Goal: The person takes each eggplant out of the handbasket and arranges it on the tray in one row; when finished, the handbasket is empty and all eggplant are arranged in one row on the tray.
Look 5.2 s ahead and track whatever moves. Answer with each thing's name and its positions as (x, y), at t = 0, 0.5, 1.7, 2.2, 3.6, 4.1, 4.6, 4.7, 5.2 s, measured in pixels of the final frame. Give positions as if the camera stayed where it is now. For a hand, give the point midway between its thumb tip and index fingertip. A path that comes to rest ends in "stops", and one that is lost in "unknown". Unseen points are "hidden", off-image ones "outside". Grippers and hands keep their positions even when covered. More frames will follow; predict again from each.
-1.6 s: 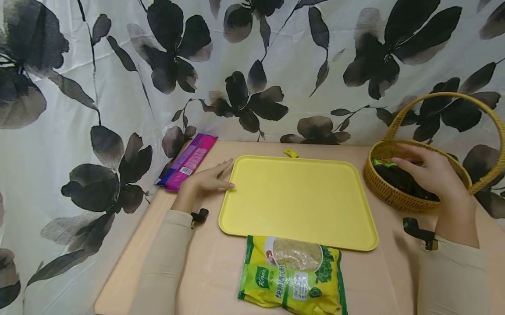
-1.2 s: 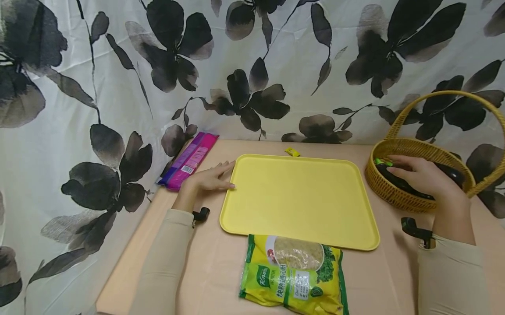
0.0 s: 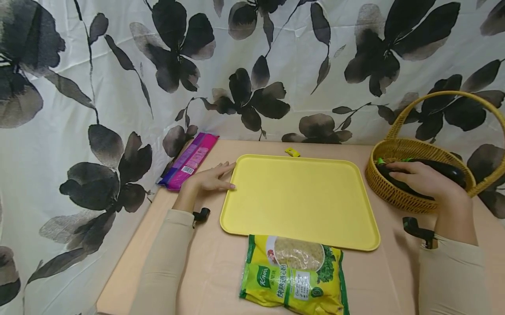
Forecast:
small dark purple eggplant: (402, 174) (401, 172) (354, 157) (317, 160) (255, 182) (251, 183) (244, 183) stops
right hand: (390, 169) (388, 173) (351, 146) (312, 153) (246, 177) (244, 176) (240, 176) (240, 176) (256, 166)

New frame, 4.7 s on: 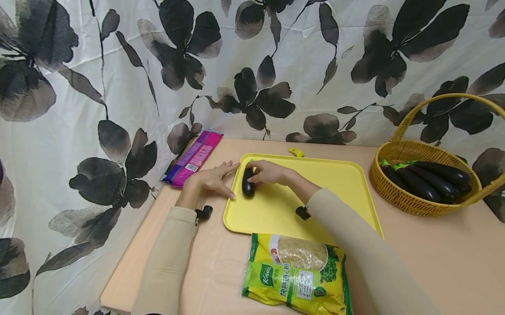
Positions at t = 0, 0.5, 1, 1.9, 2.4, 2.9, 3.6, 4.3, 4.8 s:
small dark purple eggplant: (417, 184) (417, 184) (417, 184) (417, 184) (417, 184) (417, 184) (416, 184) (417, 183) (414, 173)
right hand: (245, 174) (261, 164) (301, 153) (374, 144) (396, 151) (414, 167) (413, 177) (412, 181) (411, 168)

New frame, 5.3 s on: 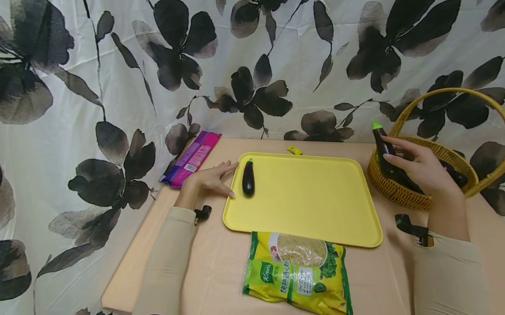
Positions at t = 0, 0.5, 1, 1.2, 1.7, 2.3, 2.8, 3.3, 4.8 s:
small dark purple eggplant: (387, 152) (352, 155) (324, 158) (312, 160) (287, 166) (272, 175) (265, 180) (262, 181) (261, 179)
right hand: (384, 146) (351, 147) (321, 152) (310, 155) (282, 164) (265, 173) (257, 179) (256, 180) (310, 147)

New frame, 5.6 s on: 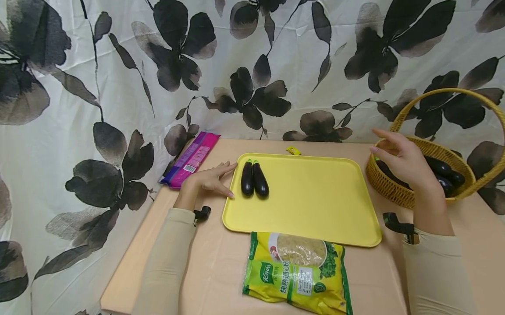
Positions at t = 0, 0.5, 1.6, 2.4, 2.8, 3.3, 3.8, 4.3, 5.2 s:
small dark purple eggplant: (391, 175) (391, 175) (394, 174) (394, 171) (393, 161) (377, 152) (354, 152) (331, 158) (303, 165)
right hand: (373, 137) (387, 147) (386, 159) (386, 160) (388, 149) (372, 143) (349, 143) (324, 151) (298, 159)

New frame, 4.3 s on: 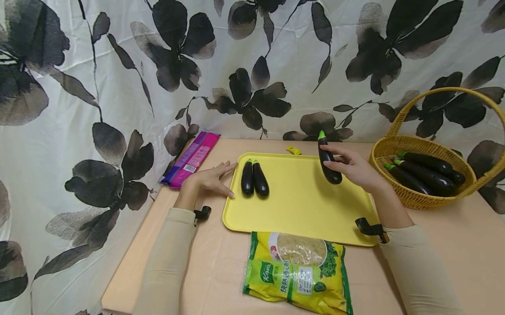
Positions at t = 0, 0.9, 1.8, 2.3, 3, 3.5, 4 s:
small dark purple eggplant: (329, 161) (301, 168) (280, 179) (276, 182) stops
right hand: (322, 154) (296, 161) (272, 175) (268, 177) (268, 176) (269, 176) (273, 168)

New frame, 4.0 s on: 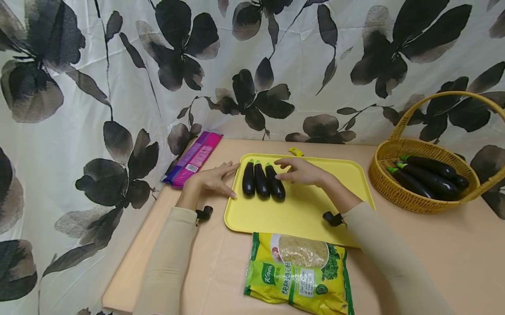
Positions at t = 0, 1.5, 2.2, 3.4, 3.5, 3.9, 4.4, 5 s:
small dark purple eggplant: (432, 181) (432, 181) (432, 181) (420, 181) (420, 181) (421, 182) (417, 179) (407, 164)
right hand: (274, 170) (394, 141) (407, 158) (412, 176) (413, 176) (413, 178) (414, 174) (405, 151)

